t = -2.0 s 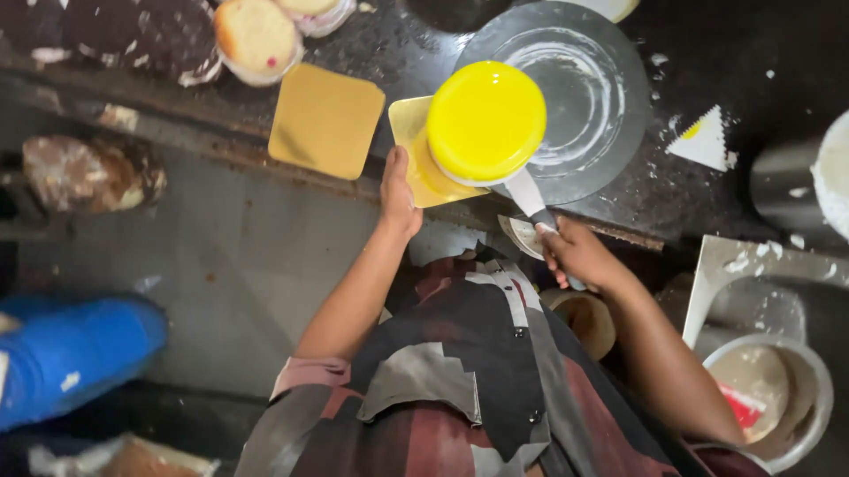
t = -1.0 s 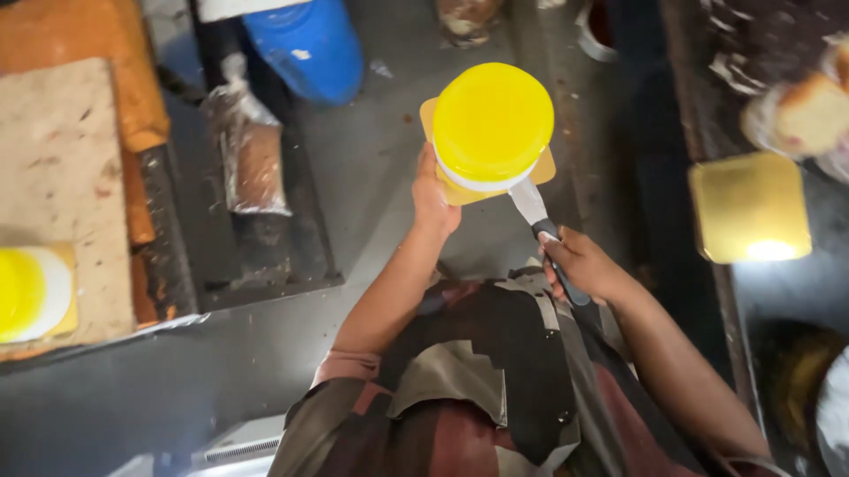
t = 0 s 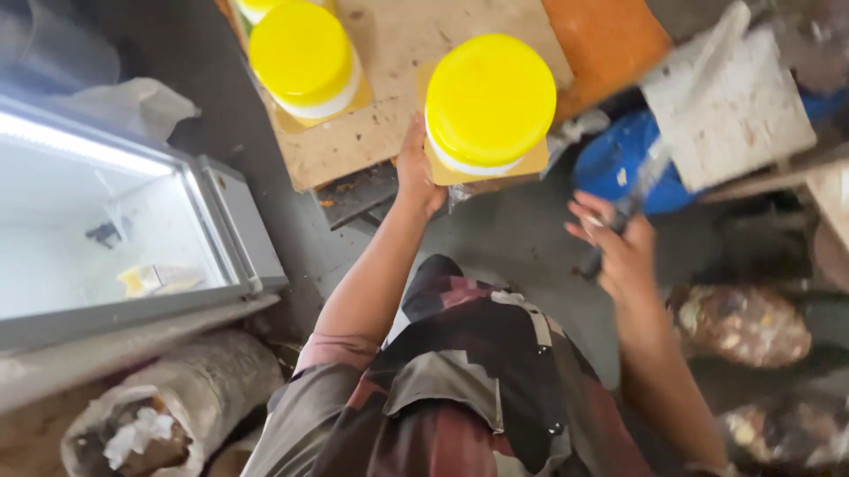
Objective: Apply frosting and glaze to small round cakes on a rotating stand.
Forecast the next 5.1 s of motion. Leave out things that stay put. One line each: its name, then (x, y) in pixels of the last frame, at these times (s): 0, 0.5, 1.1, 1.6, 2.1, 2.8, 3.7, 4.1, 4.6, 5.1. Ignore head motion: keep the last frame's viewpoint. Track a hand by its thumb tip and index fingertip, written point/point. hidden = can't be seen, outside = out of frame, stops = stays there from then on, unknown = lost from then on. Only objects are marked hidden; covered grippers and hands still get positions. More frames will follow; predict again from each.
yellow glazed cake on gold board: (490, 103) outside outside outside outside hidden hidden hidden hidden hidden
black-handled icing spatula: (637, 196) outside outside outside (552, 56) outside outside outside outside outside
left hand: (419, 119)/(438, 103) (382, 63)/(397, 48) (395, 34)/(392, 27) (408, 32)/(393, 22) (517, 104)/(541, 41) outside outside outside outside outside
right hand: (589, 223)/(586, 203) (495, 52)/(509, 35) outside outside (564, 117)/(580, 91) outside outside outside outside outside

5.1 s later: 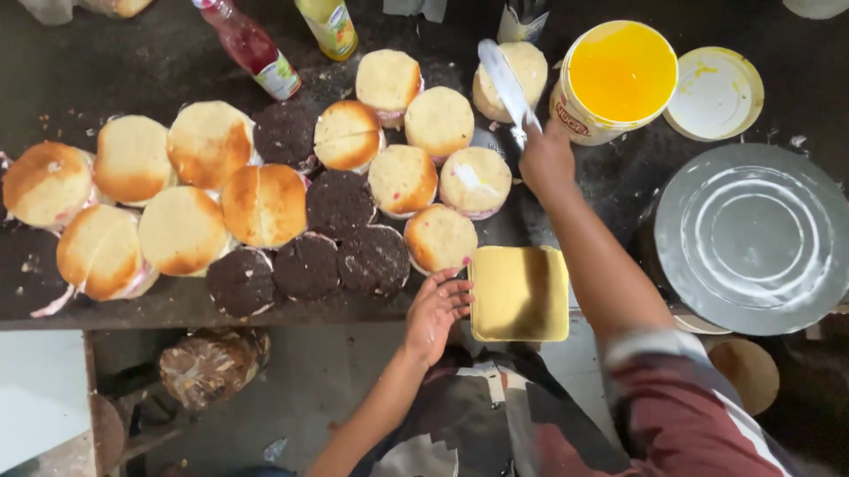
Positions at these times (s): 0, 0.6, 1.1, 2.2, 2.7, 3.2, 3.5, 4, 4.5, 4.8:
black-handled icing spatula: (517, 106) (529, 153) (526, 144) (747, 340) (679, 327) (619, 303) (608, 298) (639, 290) (655, 296) (653, 290)
round sponge cake with white cream streak: (512, 80) (512, 80) (503, 74) (745, 249) (641, 257) (585, 236) (575, 226) (597, 221) (613, 232) (613, 223)
left hand: (443, 292)/(453, 273) (477, 149)/(483, 127) (466, 127)/(449, 108) (649, 253)/(663, 255) (585, 292)/(603, 283) (525, 270)/(550, 264) (521, 265)/(552, 262) (499, 310)/(461, 314) (514, 309)/(492, 306) (513, 307)/(477, 301)
right hand: (537, 147)/(530, 122) (525, 159)/(527, 175) (521, 149)/(524, 166) (743, 350)/(735, 362) (684, 339)/(679, 349) (624, 317)/(622, 328) (610, 310)/(605, 320) (641, 302)/(640, 312) (657, 306)/(658, 317) (656, 302)/(656, 314)

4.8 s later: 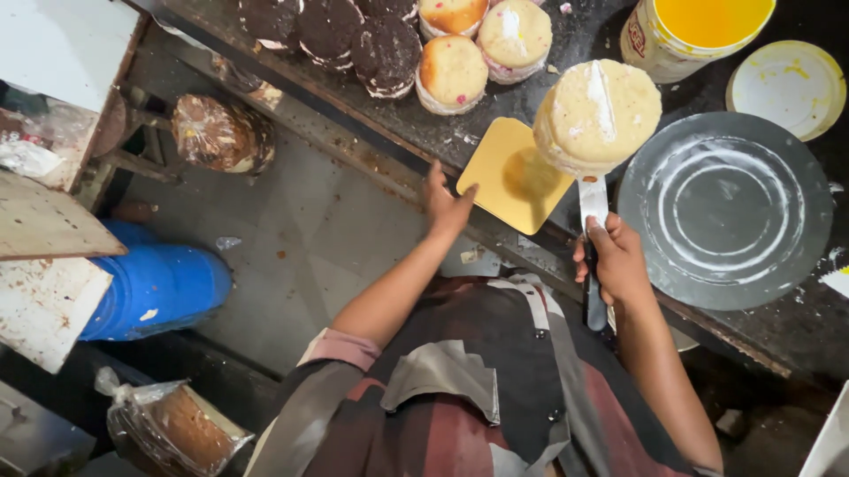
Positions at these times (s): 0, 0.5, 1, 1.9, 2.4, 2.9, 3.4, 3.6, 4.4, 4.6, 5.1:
black-handled icing spatula: (594, 209) (569, 197) (544, 187) (524, 189) (521, 190) (526, 189) (538, 193) (540, 195) (541, 181) (544, 181) (554, 185)
round sponge cake with white cream streak: (598, 117) (574, 97) (554, 86) (527, 95) (526, 93) (535, 92) (551, 100) (555, 102) (554, 84) (558, 84) (573, 85)
left hand: (473, 185)/(448, 163) (432, 80)/(455, 67) (431, 85)/(442, 71) (432, 85)/(461, 65) (443, 88)/(459, 71) (446, 93)/(463, 73) (444, 97)/(457, 75) (441, 99)/(445, 85) (434, 120)/(440, 102) (436, 121)/(441, 103) (445, 128)/(454, 98)
right hand: (589, 220)/(583, 233) (563, 208)/(557, 222) (537, 199)/(528, 210) (517, 206)/(509, 215) (515, 204)/(508, 214) (520, 204)/(510, 213) (531, 208)/(521, 218) (533, 210)/(524, 222) (533, 194)/(523, 204) (536, 195)/(526, 205) (545, 197)/(537, 208)

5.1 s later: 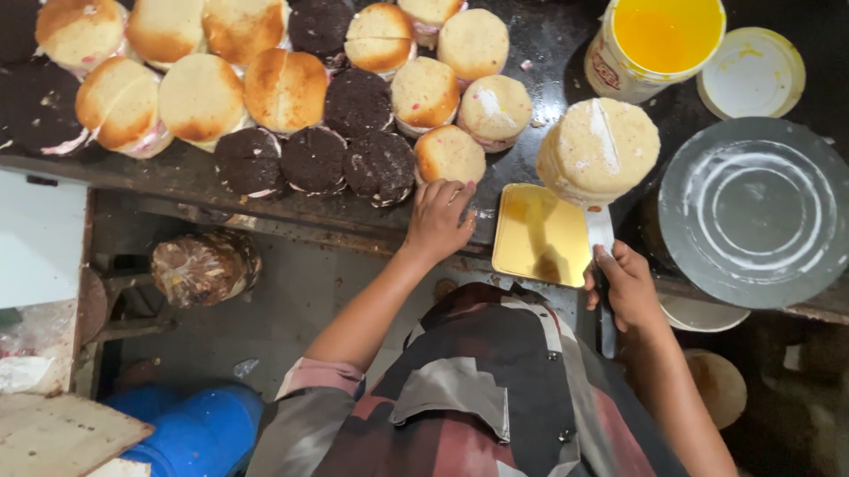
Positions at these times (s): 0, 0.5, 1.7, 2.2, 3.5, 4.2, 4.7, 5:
black-handled icing spatula: (601, 236) (600, 234) (743, 280) (735, 296) outside outside outside outside
round sponge cake with white cream streak: (600, 150) (609, 141) (807, 194) (799, 208) stops
left hand: (472, 215)/(473, 186) (595, 190)/(614, 134) (757, 245)/(799, 214) (759, 248)/(790, 226) (818, 296)/outside outside (791, 307)/(838, 265) (706, 263)/(721, 221)
right hand: (597, 250)/(593, 262) (598, 246)/(592, 261) (736, 288)/(722, 297) (733, 308)/(722, 323) outside outside outside outside

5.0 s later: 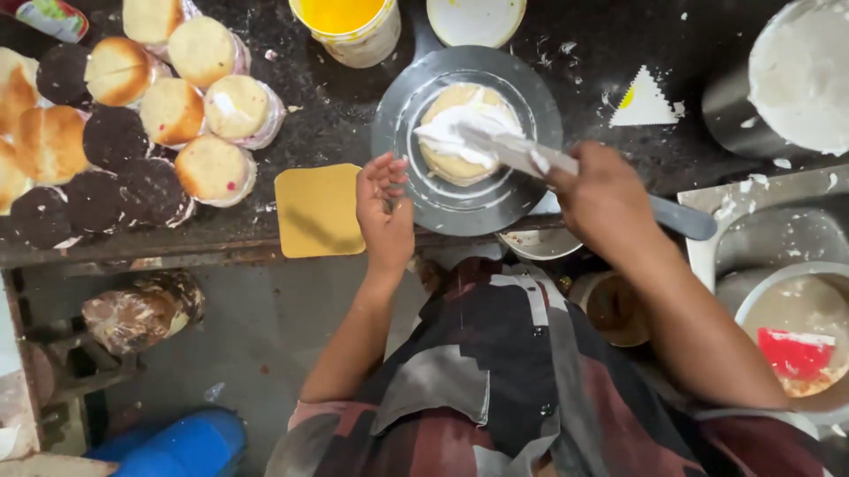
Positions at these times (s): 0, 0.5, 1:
black-handled icing spatula: (547, 162) outside outside
left hand: (402, 200)/(390, 158) (510, 201)/(523, 173) (537, 204)/(548, 169)
right hand: (569, 188)/(555, 171) outside outside/(839, 145)

